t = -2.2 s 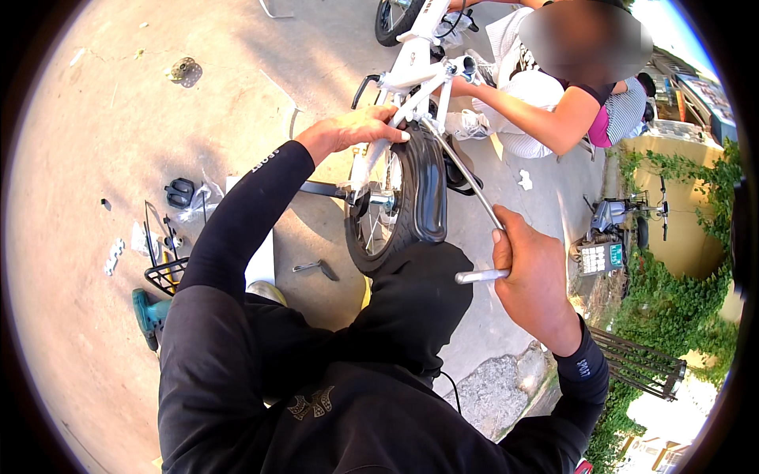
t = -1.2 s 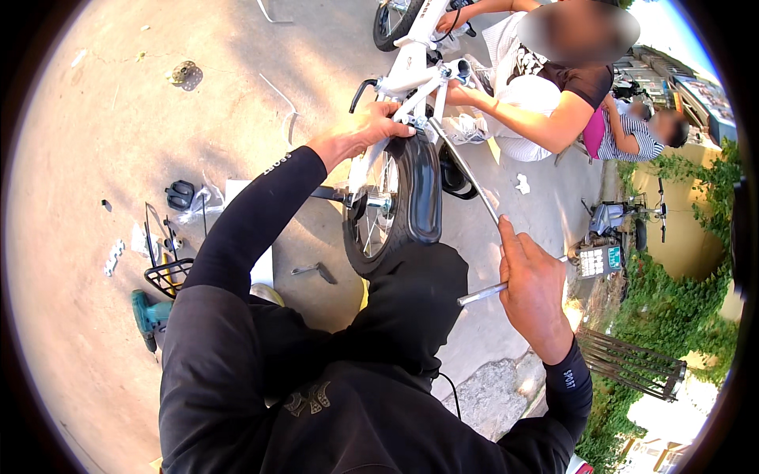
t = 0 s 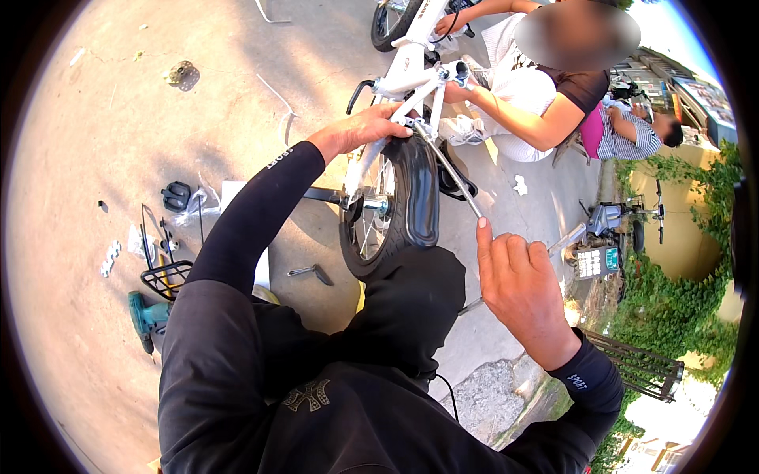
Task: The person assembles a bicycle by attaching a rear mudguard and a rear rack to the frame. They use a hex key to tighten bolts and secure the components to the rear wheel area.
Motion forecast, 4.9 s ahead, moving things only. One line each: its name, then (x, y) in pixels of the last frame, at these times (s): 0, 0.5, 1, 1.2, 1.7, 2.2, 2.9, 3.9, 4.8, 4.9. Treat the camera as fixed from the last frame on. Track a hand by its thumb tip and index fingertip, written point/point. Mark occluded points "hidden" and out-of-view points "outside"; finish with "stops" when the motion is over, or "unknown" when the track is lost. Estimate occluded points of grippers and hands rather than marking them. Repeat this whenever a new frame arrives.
silver T-handle socket wrench: (472, 205) (471, 194) (463, 197) (464, 193) (465, 200) (465, 204) (481, 224) (541, 259) (544, 239) (534, 232)
left hand: (411, 133)/(419, 120) (411, 134)/(420, 121) (414, 134)/(420, 121) (413, 134)/(420, 120) (413, 133)/(421, 121) (414, 133)/(421, 120) (401, 131)/(407, 115) (388, 122)/(377, 122) (395, 122)/(373, 122) (396, 123)/(374, 124)
right hand: (508, 261)/(490, 224) (505, 239)/(486, 204) (490, 252)/(479, 219) (488, 250)/(475, 215) (485, 261)/(474, 218) (480, 254)/(476, 219) (488, 247)/(493, 222) (490, 235)/(488, 222) (464, 248)/(475, 221) (469, 247)/(480, 220)

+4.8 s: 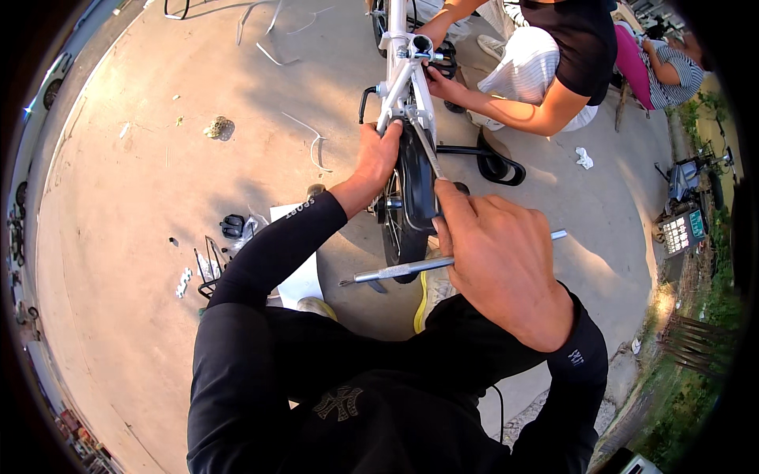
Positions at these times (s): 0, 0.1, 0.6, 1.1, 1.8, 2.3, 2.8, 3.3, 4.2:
silver T-handle socket wrench: (439, 175) (447, 178) (436, 184) (431, 187) (565, 196) (510, 272) (505, 261) stops
black metal rear rack: (210, 278) (210, 278) (210, 278) (210, 278) (210, 278) (210, 278) (210, 278) (210, 278) (234, 283)
left hand: (396, 120)/(384, 126) (398, 120)/(385, 128) (396, 123)/(383, 134) (396, 127)/(385, 137) (376, 123)/(384, 134) (375, 174)/(375, 170) (367, 163)/(367, 152) (310, 182)/(311, 177) (251, 286)/(216, 296)
right hand: (448, 227)/(453, 193) (457, 225)/(461, 190) (450, 238)/(447, 199) (449, 246)/(442, 207) (575, 234)/(575, 209) (497, 308)/(501, 292) (421, 116)/(417, 117) (416, 130)/(407, 122) (449, 125)/(440, 123)

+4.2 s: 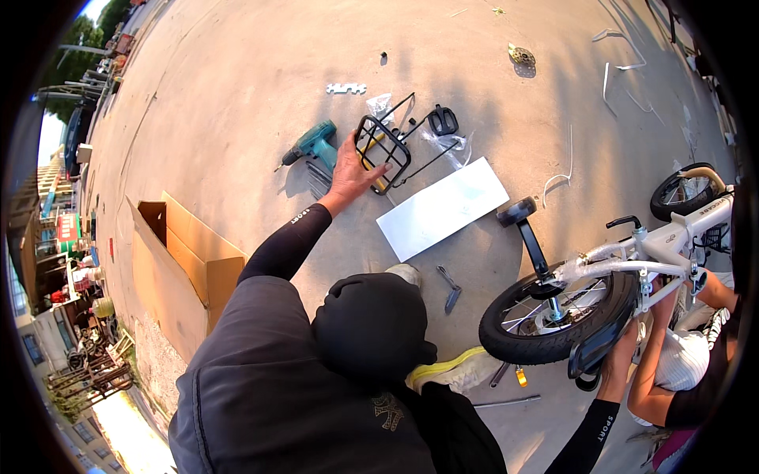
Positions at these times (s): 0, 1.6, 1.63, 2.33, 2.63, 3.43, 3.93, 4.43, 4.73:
white children's bicycle: (629, 270) (629, 276) (627, 276) (632, 256) (628, 249) (626, 257) (626, 271) (619, 276) (619, 276)
black metal rear rack: (384, 152) (411, 193) stops
small clear plastic hardware bag: (379, 105) (393, 106) (394, 105) (519, 170) (547, 204) (561, 290) (493, 401) (493, 358) (489, 352)
left hand: (387, 170)/(354, 134) (386, 93)/(383, 96) (388, 92)/(385, 94) (504, 131)/(525, 128) (548, 166)/(571, 165) (589, 286)/(583, 279) (509, 404)/(516, 396) (492, 368)/(508, 350) (491, 361)/(504, 341)
right hand: (624, 313)/(621, 300) (627, 327)/(619, 317) (628, 326)/(619, 315) (611, 289)/(614, 279) (607, 279)/(613, 275) (595, 285)/(607, 287) (589, 308)/(620, 298) (497, 365)/(492, 357) (499, 360)/(495, 357)

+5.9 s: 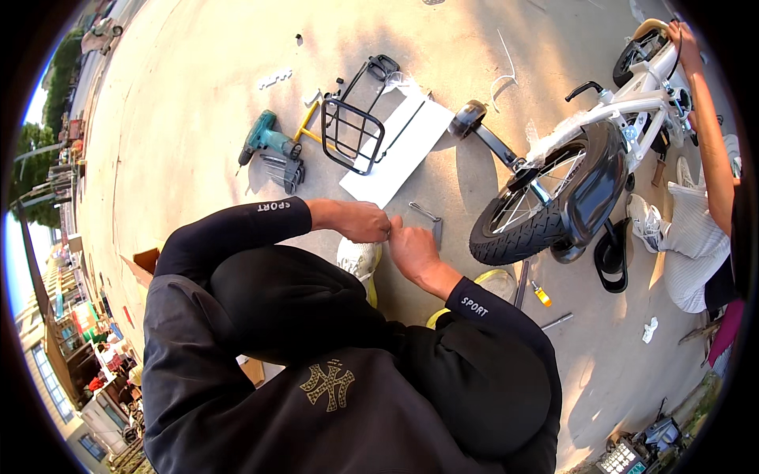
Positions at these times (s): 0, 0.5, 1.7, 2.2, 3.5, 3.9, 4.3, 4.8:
small clear plastic hardware bag: (389, 229) (318, 204) (321, 194) (314, 193) (312, 198) (313, 200) (318, 200) (321, 216)
torn clear plastic piece: hidden (415, 264) (441, 261) (440, 260) (443, 263) (434, 268) (425, 261) (425, 261)
left hand: (383, 246)/(373, 242) (321, 209)/(314, 209) (315, 197)/(320, 194) (313, 193)/(317, 195) (311, 198)/(314, 195) (312, 197)/(314, 202) (318, 196)/(321, 200) (321, 213)/(325, 214)
right hand: (402, 235)/(406, 232) (418, 266)/(424, 266) (444, 262)/(448, 261) (444, 263)/(448, 263) (446, 262)/(453, 266) (439, 273)/(448, 265) (476, 310)/(478, 297) (350, 231)/(354, 227)

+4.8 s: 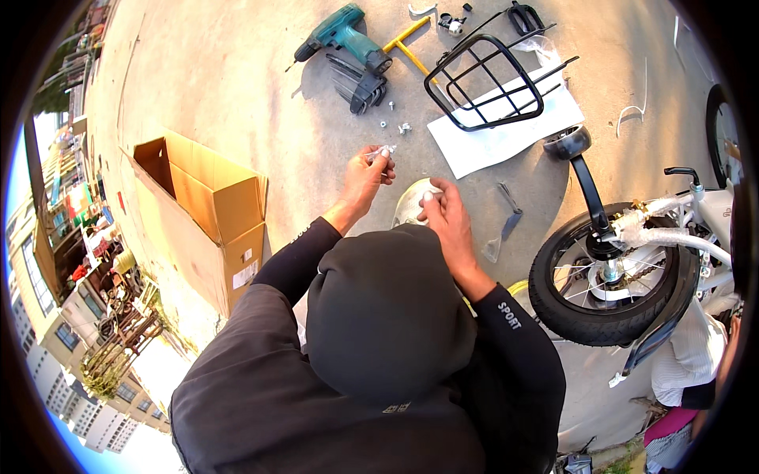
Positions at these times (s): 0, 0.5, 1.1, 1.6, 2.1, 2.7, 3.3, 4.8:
small clear plastic hardware bag: (384, 152) (391, 161) (395, 153) (397, 159) (336, 155) (329, 130) (336, 125) (336, 125)
small silver bolt: hidden hidden (410, 161) (409, 162) (407, 163) (430, 128) (423, 145) (402, 128)
left hand: (387, 151)/(389, 151) (399, 160)/(399, 170) (402, 151)/(406, 157) (408, 159)/(409, 159) (337, 159)/(335, 148) (355, 153)/(350, 138) (392, 157)/(386, 143) (379, 137)/(381, 119)
right hand: (431, 195)/(431, 188) (404, 166)/(405, 162) (413, 161)/(412, 151) (409, 162)/(414, 160) (406, 161)/(409, 157) (433, 127)/(429, 120) (423, 153)/(426, 144) (408, 134)/(410, 123)

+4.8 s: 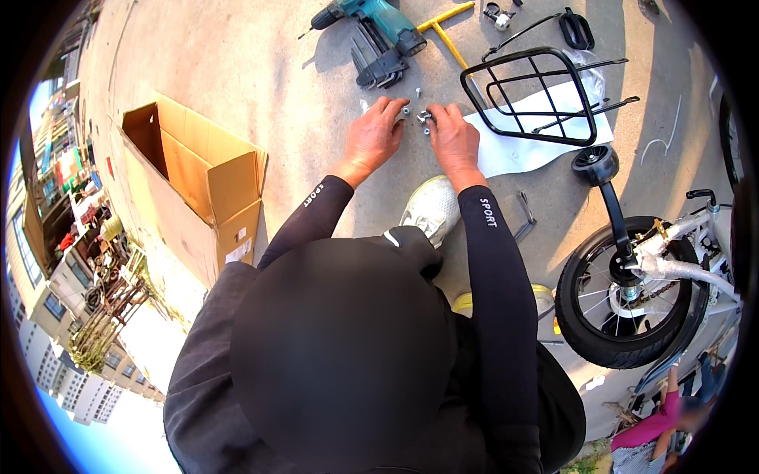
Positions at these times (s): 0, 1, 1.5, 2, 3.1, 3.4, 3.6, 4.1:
black metal rear rack: (529, 97) (533, 93) (593, 117) hidden hidden hidden hidden (665, 353)
small silver bolt: (425, 116) (471, 170) (477, 190) (635, 342) hidden hidden (696, 382) hidden
left hand: (399, 123)/(404, 104) (500, 86)/(491, 65) (529, 91)/(514, 81) unknown
right hand: (431, 123)/(434, 113) (471, 172)/(475, 168) (478, 197)/(483, 194) (631, 356)/(641, 334) unknown

